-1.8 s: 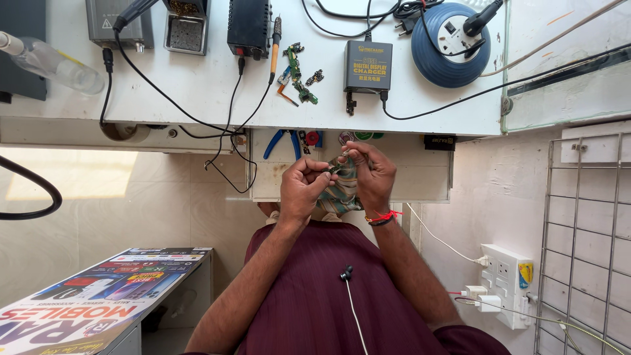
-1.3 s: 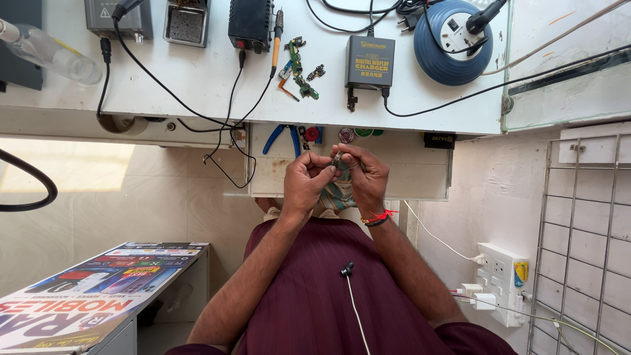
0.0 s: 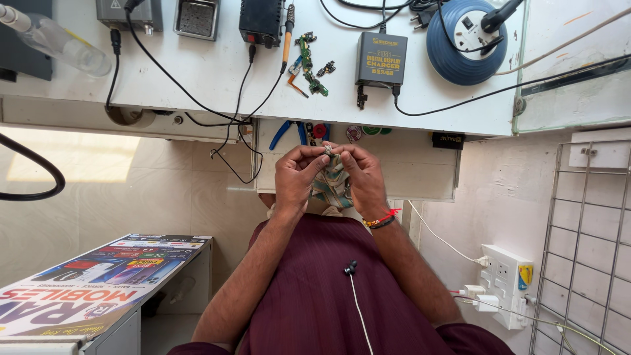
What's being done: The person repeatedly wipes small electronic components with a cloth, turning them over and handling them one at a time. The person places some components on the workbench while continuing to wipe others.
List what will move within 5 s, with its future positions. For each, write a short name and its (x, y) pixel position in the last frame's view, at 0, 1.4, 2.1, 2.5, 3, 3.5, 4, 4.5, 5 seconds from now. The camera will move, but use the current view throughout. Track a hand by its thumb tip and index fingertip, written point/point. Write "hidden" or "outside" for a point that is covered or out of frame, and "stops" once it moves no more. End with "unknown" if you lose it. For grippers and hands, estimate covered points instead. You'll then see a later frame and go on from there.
small green circuit board: (327, 154) (327, 160) (303, 156) (319, 157) (322, 148) (326, 149) (337, 153) stops
beige and teal checked cloth: (333, 181) (333, 183) (321, 178) (323, 179) (325, 174) (325, 177) (335, 181) (346, 179) (348, 179)
left hand: (327, 160)/(325, 153) (321, 162)/(323, 151) (306, 159)/(301, 142) (316, 159)/(317, 149) (320, 153)/(323, 144) (326, 153)/(329, 145) (335, 155)/(337, 147) stops
right hand: (339, 157)/(333, 153) (331, 162)/(328, 154) (338, 154)/(326, 146) (325, 153)/(327, 144) (328, 147)/(332, 137) (333, 148)/(335, 139) (341, 150)/(340, 141) (356, 141)/(355, 134) (361, 138)/(360, 134)

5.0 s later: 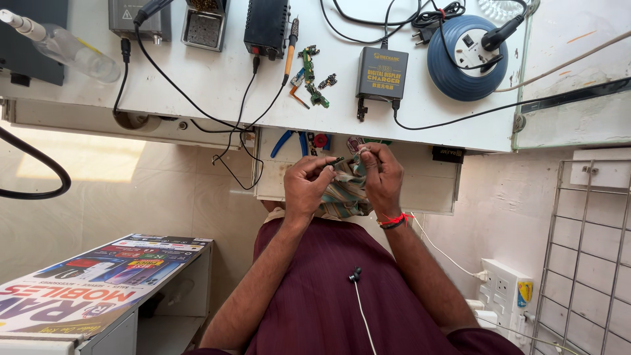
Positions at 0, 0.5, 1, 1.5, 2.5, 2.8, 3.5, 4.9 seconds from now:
small green circuit board: (335, 162) (333, 166) (333, 170) (331, 170) (328, 173) (328, 174) (334, 175) (336, 178)
beige and teal checked cloth: (346, 189) (339, 192) (339, 196) (336, 196) (334, 196) (334, 195) (339, 194) (340, 195)
left hand: (332, 169)/(334, 161) (332, 171)/(334, 164) (329, 173)/(330, 163) (331, 173)/(331, 166) (328, 174)/(328, 168) (327, 176)/(328, 169) (332, 179)/(332, 172) (334, 190)/(335, 163)
right hand: (360, 150)/(359, 145) (348, 159)/(348, 158) (348, 173)/(347, 167) (343, 168)/(340, 163) (335, 171)/(345, 159) (340, 167)/(350, 162) (345, 165)/(357, 163) (342, 170)/(340, 166)

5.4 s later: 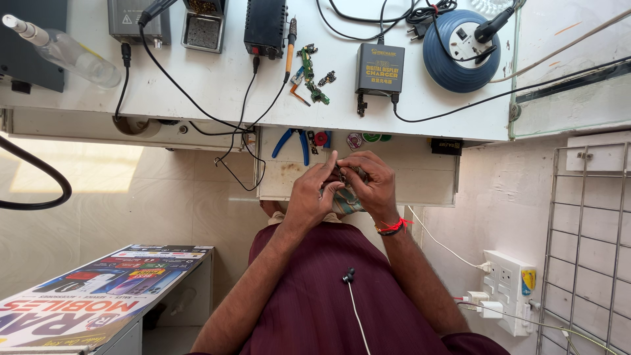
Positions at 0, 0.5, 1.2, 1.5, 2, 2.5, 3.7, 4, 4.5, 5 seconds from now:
small green circuit board: (338, 175) (337, 171) (334, 170) (336, 170) (329, 167) (325, 167) (330, 165) (326, 166) (327, 167) (332, 166)
left hand: (343, 183)/(339, 152) (332, 182)/(338, 151) (328, 180)/(336, 154) (331, 180)/(335, 156) (328, 175)/(331, 151) (328, 174)/(331, 150) (330, 176)/(331, 153) (328, 176)/(323, 151) (333, 176)/(328, 151) (337, 179)/(334, 154)
right hand: (343, 169)/(342, 161) (344, 169)/(346, 159) (342, 163)/(353, 159) (343, 161)/(352, 163) (338, 161)/(343, 165) (333, 162)/(336, 158) (341, 156)/(339, 149) (330, 162)/(328, 151) (333, 166)/(333, 159) (341, 173)/(337, 166)

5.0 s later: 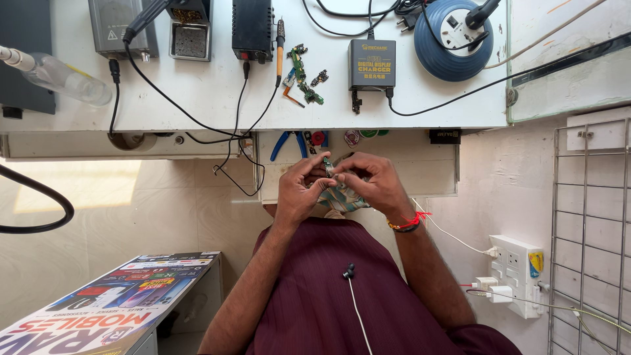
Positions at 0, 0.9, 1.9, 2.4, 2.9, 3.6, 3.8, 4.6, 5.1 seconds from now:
beige and teal checked cloth: (343, 191) (340, 185) (335, 185) (339, 185) (335, 188) (339, 187) (344, 186) (348, 177) (344, 183)
left hand: (334, 179)/(329, 153) (328, 172)/(331, 157) (326, 172)/(326, 159) (326, 171)/(324, 155) (324, 172)/(316, 150) (328, 173)/(311, 141) (325, 172)/(302, 139) (332, 173)/(309, 131) (335, 176)/(314, 134)
right hand: (337, 173)/(333, 166) (343, 165)/(345, 161) (332, 157)/(336, 154) (338, 150)/(340, 148) (333, 165)/(332, 161) (336, 161)/(339, 158) (345, 154)/(347, 150) (366, 149)/(361, 150) (340, 167)/(340, 166)

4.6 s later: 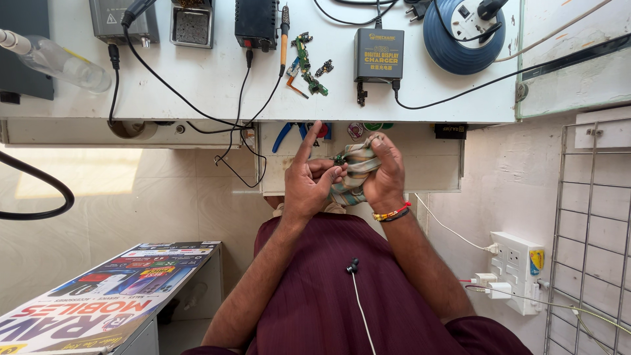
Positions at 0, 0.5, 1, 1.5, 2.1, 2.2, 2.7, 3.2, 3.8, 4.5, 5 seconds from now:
small green circuit board: (339, 160) (340, 163) (335, 162) (327, 167) (328, 164) (332, 164) (339, 172) (337, 170) (337, 170) (317, 159) (312, 158)
beige and teal checked cloth: (355, 172) (350, 177) (347, 179) (345, 180) (345, 178) (346, 178) (350, 178) (349, 175) (348, 175) (333, 177) (331, 174)
left hand: (338, 167)/(316, 124) (341, 170)/(321, 127) (334, 171)/(324, 137) (325, 174)/(315, 144) (327, 173)/(324, 151) (330, 174)/(326, 150) (337, 181)/(338, 154) (336, 178)/(333, 151) (334, 179)/(327, 147) (314, 163)/(314, 151) (309, 164)/(312, 147)
right hand: (373, 143)/(369, 144) (346, 161)/(347, 160) (339, 164)/(340, 163) (348, 157)/(343, 158) (341, 170)/(344, 164) (339, 171)/(342, 163) (348, 171)/(346, 170) (345, 174)/(348, 168) (354, 163)/(353, 161) (333, 168)/(324, 156) (317, 161)/(321, 159)

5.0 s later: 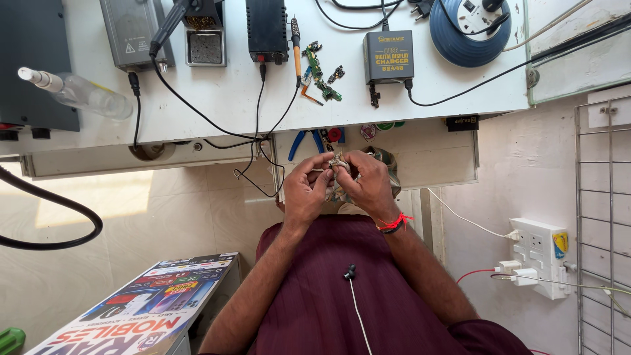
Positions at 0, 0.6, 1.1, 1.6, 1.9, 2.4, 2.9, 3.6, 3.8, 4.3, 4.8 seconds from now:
small green circuit board: (332, 165) (330, 166) (350, 176) (360, 166) (359, 164) (364, 161) (355, 156) (329, 154) (352, 157) (339, 150) (355, 158)
beige and teal checked cloth: (353, 178) (346, 184) (364, 185) (370, 185) (370, 186) (369, 185) (372, 179) (371, 179) (366, 182) (372, 174) (361, 181)
left hand: (330, 171)/(331, 154) (328, 170)/(322, 152) (344, 177)/(350, 168) (358, 171)/(353, 153) (358, 169)/(356, 163) (359, 166)/(358, 162) (347, 157)/(347, 156) (323, 155)/(321, 153) (347, 161)/(346, 156) (329, 154)/(328, 150) (351, 160)/(348, 149)
right hand: (338, 167)/(341, 165) (330, 170)/(332, 165) (356, 178)/(356, 173) (372, 169)/(370, 163) (372, 167)/(368, 161) (367, 165)/(366, 164) (393, 156)/(391, 144) (380, 148)/(375, 139) (360, 160)/(355, 153) (387, 136)/(381, 129) (371, 159)/(364, 153)

